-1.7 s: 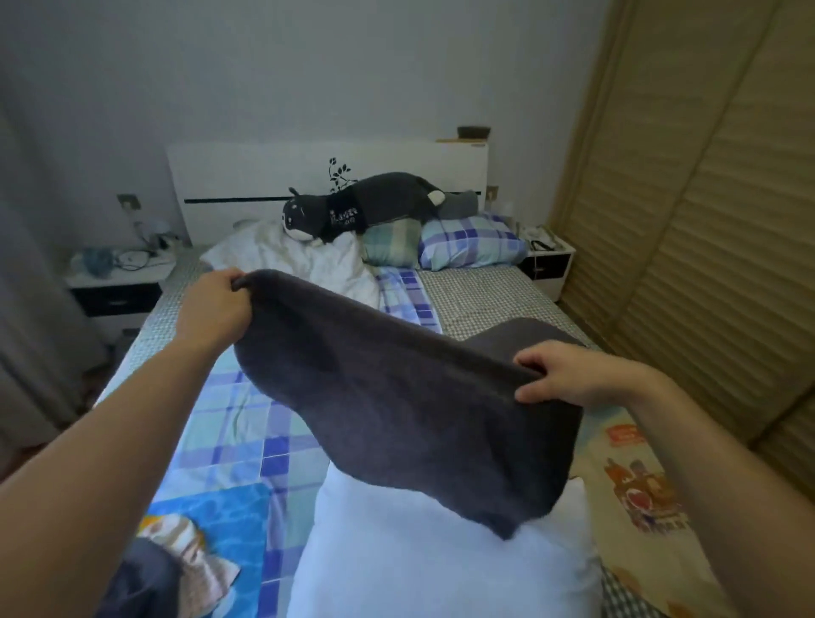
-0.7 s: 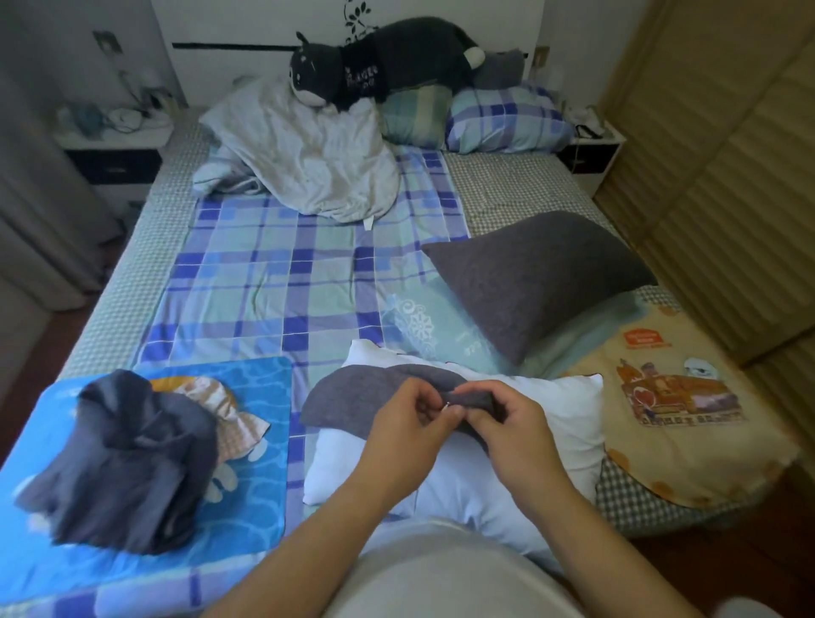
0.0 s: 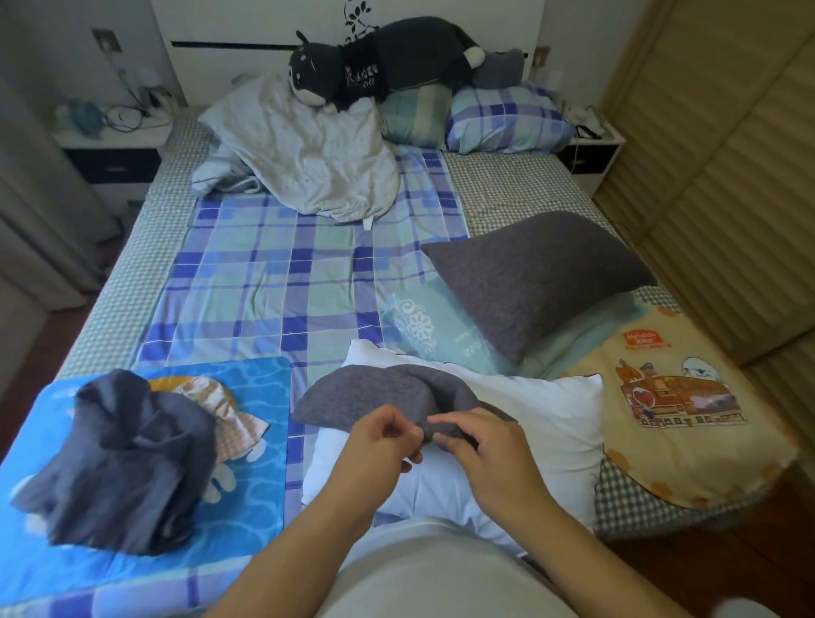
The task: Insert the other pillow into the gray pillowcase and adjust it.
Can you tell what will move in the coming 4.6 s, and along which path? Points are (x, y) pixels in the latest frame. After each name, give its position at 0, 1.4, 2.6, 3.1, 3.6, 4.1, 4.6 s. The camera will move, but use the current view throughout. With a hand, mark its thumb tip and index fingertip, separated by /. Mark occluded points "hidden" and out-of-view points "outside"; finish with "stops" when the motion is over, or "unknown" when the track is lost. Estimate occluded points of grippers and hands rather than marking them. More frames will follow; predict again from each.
gray zippered pillowcase: (395, 395) (477, 377) (478, 322) (467, 442) (520, 407) (489, 405) (484, 300)
left hand: (412, 431)/(413, 439) (423, 423)/(408, 416) (309, 339)/(320, 325) (342, 482)/(336, 466) (383, 413)/(400, 378) (407, 353)/(421, 341) (402, 163)/(396, 177)
right hand: (442, 432)/(429, 416) (590, 268)/(572, 287) (711, 290)/(684, 330) (545, 498)/(543, 492) (423, 414)/(408, 378) (510, 308)/(490, 311) (545, 116)/(578, 114)

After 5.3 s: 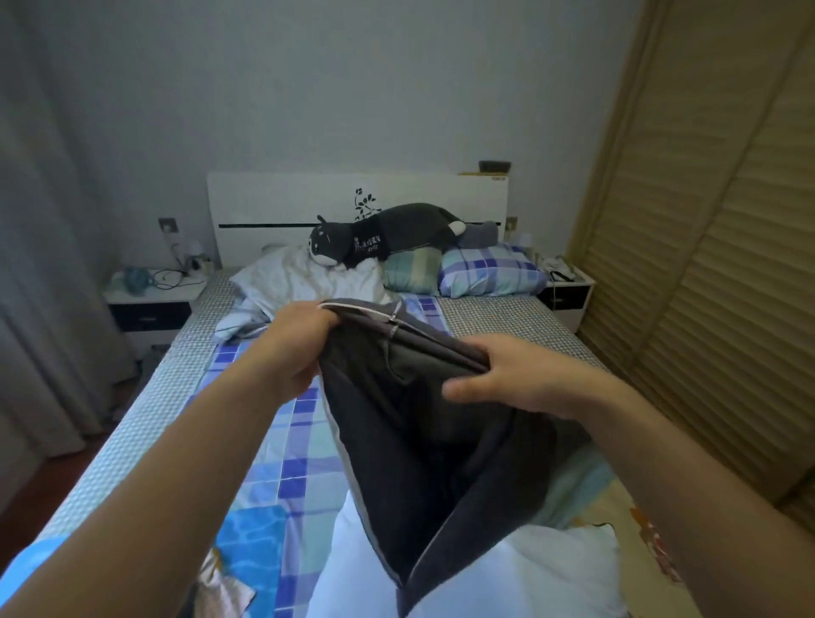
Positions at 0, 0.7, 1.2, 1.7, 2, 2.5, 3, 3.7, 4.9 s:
gray zippered pillowcase: (433, 440) (426, 517) (401, 544) (404, 558) (383, 548) (323, 381) (278, 494) (284, 495) (369, 530)
white pillow with red piping: (478, 580) (478, 580) (478, 580) (478, 580) (478, 580) (478, 580) (427, 616) (469, 521) (475, 559)
left hand: (342, 334)/(370, 321) (384, 420)/(405, 427) (364, 449)/(375, 452) (401, 493)/(410, 488) (352, 464)/(372, 453) (299, 315)/(303, 304) (252, 508)/(252, 505) (282, 454)/(276, 454) (370, 473)/(363, 467)
right hand: (440, 393)/(445, 381) (435, 453)/(431, 452) (390, 469)/(391, 459) (419, 461)/(408, 451) (377, 475)/(372, 472) (306, 279)/(308, 279) (397, 519)/(408, 491) (476, 495)/(469, 487) (446, 454)/(430, 442)

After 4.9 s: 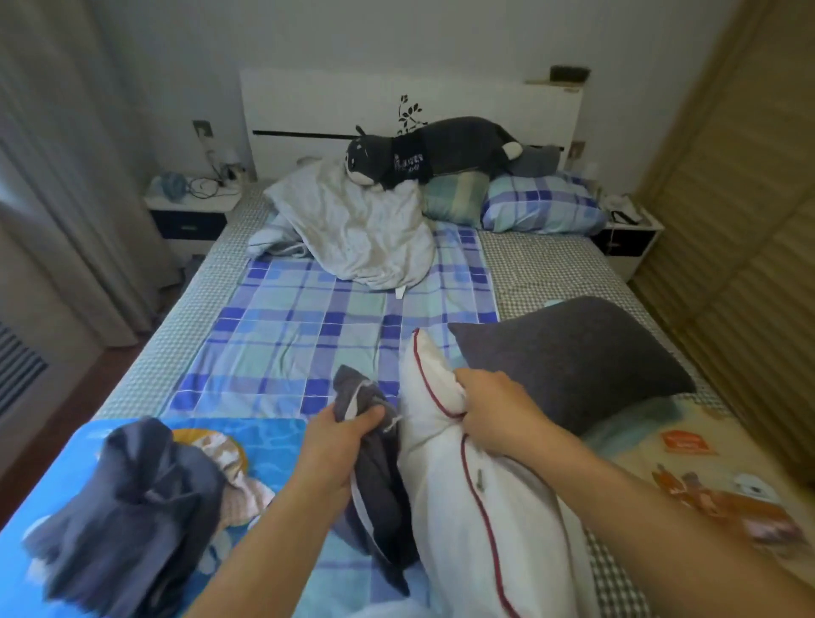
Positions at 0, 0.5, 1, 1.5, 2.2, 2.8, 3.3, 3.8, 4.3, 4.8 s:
gray zippered pillowcase: (376, 471) (303, 385) (370, 442) (352, 463) (406, 483) (408, 482) (455, 467) (450, 460) (456, 471) (473, 463)
white pillow with red piping: (484, 510) (559, 441) (521, 502) (529, 532) (541, 532) (543, 519) (542, 507) (552, 496) (554, 495) (574, 500)
left hand: (382, 415)/(376, 407) (310, 328)/(305, 317) (376, 382)/(370, 374) (373, 411)/(367, 398) (424, 458)/(437, 409) (395, 388)/(413, 404) (468, 454)/(454, 408) (427, 417)/(432, 403) (458, 453)/(454, 417) (439, 456)/(449, 449)
right hand: (468, 407)/(451, 392) (537, 318)/(501, 342) (505, 409)/(497, 406) (423, 425)/(445, 438) (441, 424)/(436, 431) (430, 440)/(444, 437) (462, 411)/(452, 401) (467, 416)/(460, 400) (466, 427)/(458, 409) (504, 371)/(493, 394)

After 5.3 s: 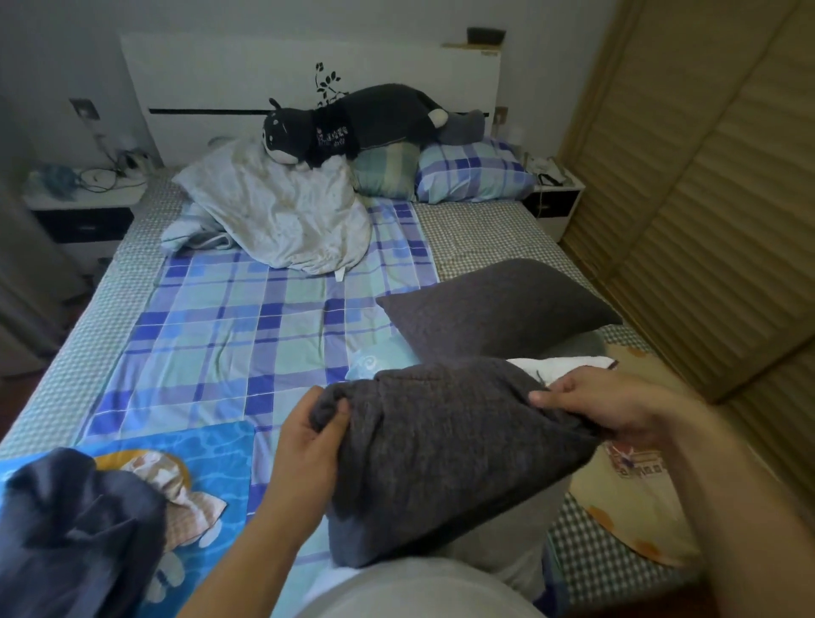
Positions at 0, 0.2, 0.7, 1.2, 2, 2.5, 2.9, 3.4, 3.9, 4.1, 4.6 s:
gray zippered pillowcase: (446, 446) (477, 457) (373, 426) (361, 375) (417, 406) (446, 427) (423, 471) (430, 489) (381, 485) (467, 557) (468, 539)
white pillow with red piping: (497, 522) (529, 560) (432, 534) (377, 519) (406, 517) (438, 534) (357, 562) (318, 479) (288, 416) (362, 497) (349, 502)
left hand: (352, 399)/(362, 399) (377, 442)/(373, 462) (230, 347)/(235, 366) (393, 462)/(389, 428) (306, 505)/(313, 478) (401, 537)/(411, 530) (359, 518)/(357, 527) (321, 510)/(329, 518) (221, 559)/(224, 545) outside (400, 596)/(399, 573)
right hand: (525, 397)/(548, 421) (587, 324)/(581, 344) (545, 345)/(507, 363) (454, 426)/(442, 431) (554, 468)/(559, 455) (534, 343)/(536, 344) (470, 468)/(446, 387) (436, 475)/(434, 463) (460, 554)/(453, 546) (531, 577)/(520, 522) (444, 527)/(410, 504)

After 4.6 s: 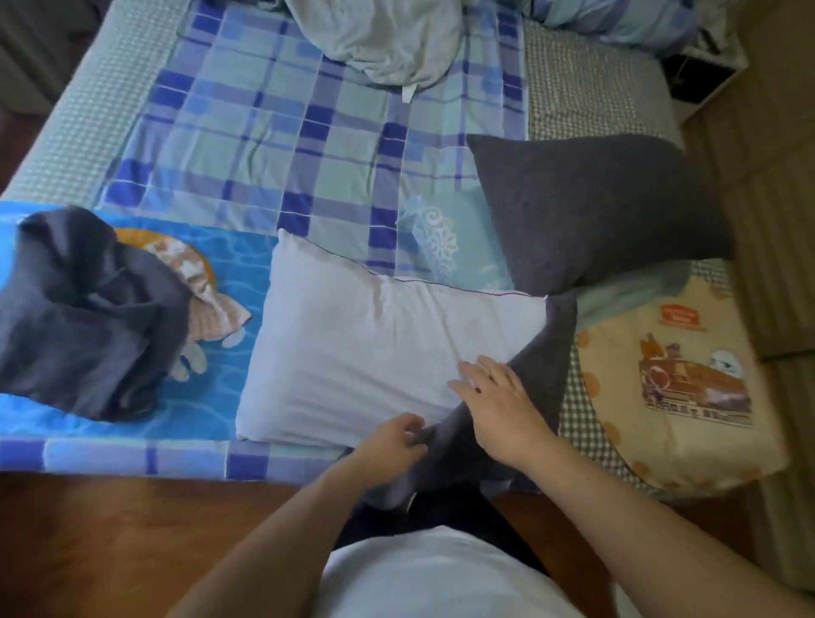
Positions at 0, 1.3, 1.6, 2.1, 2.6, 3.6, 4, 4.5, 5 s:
gray zippered pillowcase: (503, 427) (495, 456) (474, 457) (427, 372) (388, 331) (395, 296) (448, 130) (454, 202) (443, 220)
white pillow with red piping: (388, 357) (395, 344) (432, 329) (559, 203) (567, 361) (545, 375) (566, 324) (498, 395) (459, 375)
left hand: (419, 452)/(419, 431) (360, 471)/(354, 460) (322, 373)/(317, 393) (372, 180)/(395, 168) (422, 238)/(452, 229) (506, 352)/(501, 339) (463, 174)/(485, 165) (502, 300)/(498, 278) (433, 267)/(417, 228)
right hand: (485, 410)/(452, 378) (476, 349)/(476, 342) (533, 363)/(525, 361) (583, 334)/(586, 280) (612, 338)/(546, 261) (465, 254)/(455, 269) (487, 178)/(489, 148) (471, 236)/(452, 206) (472, 278)/(450, 253)

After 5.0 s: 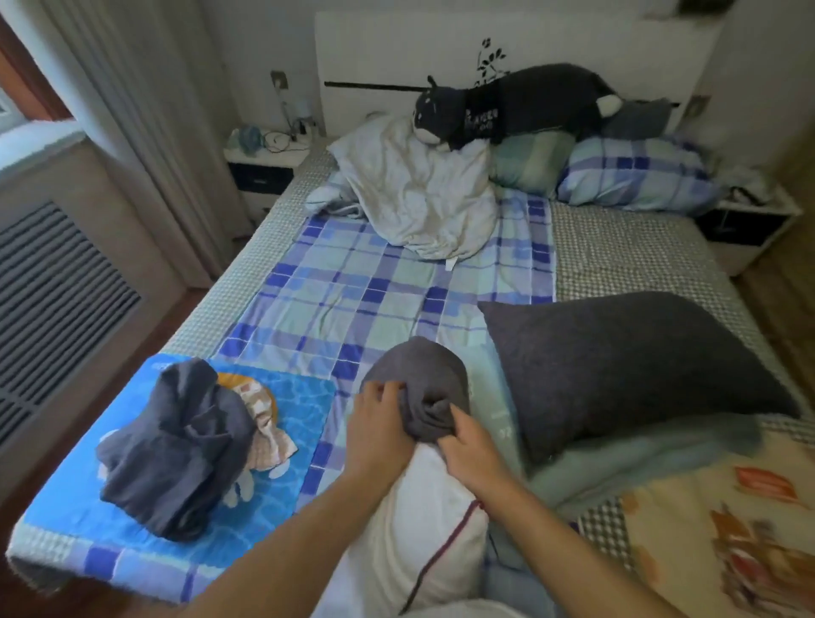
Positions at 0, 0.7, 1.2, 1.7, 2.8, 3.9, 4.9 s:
gray zippered pillowcase: (418, 382) (406, 314) (412, 330) (387, 322) (399, 330) (421, 333) (425, 348)
white pillow with red piping: (420, 522) (365, 471) (381, 463) (370, 462) (383, 462) (384, 478) (381, 474)
left hand: (414, 419)/(403, 387) (374, 359)/(372, 332) (359, 336)/(359, 332) (348, 336)/(341, 319) (371, 368)/(369, 353) (381, 341)/(390, 333) (392, 379)/(406, 361)
right hand: (436, 432)/(418, 411) (382, 364)/(377, 360) (393, 372)/(397, 376) (402, 364)/(392, 352) (430, 353)/(438, 358) (410, 382)/(408, 375) (420, 407)/(417, 408)

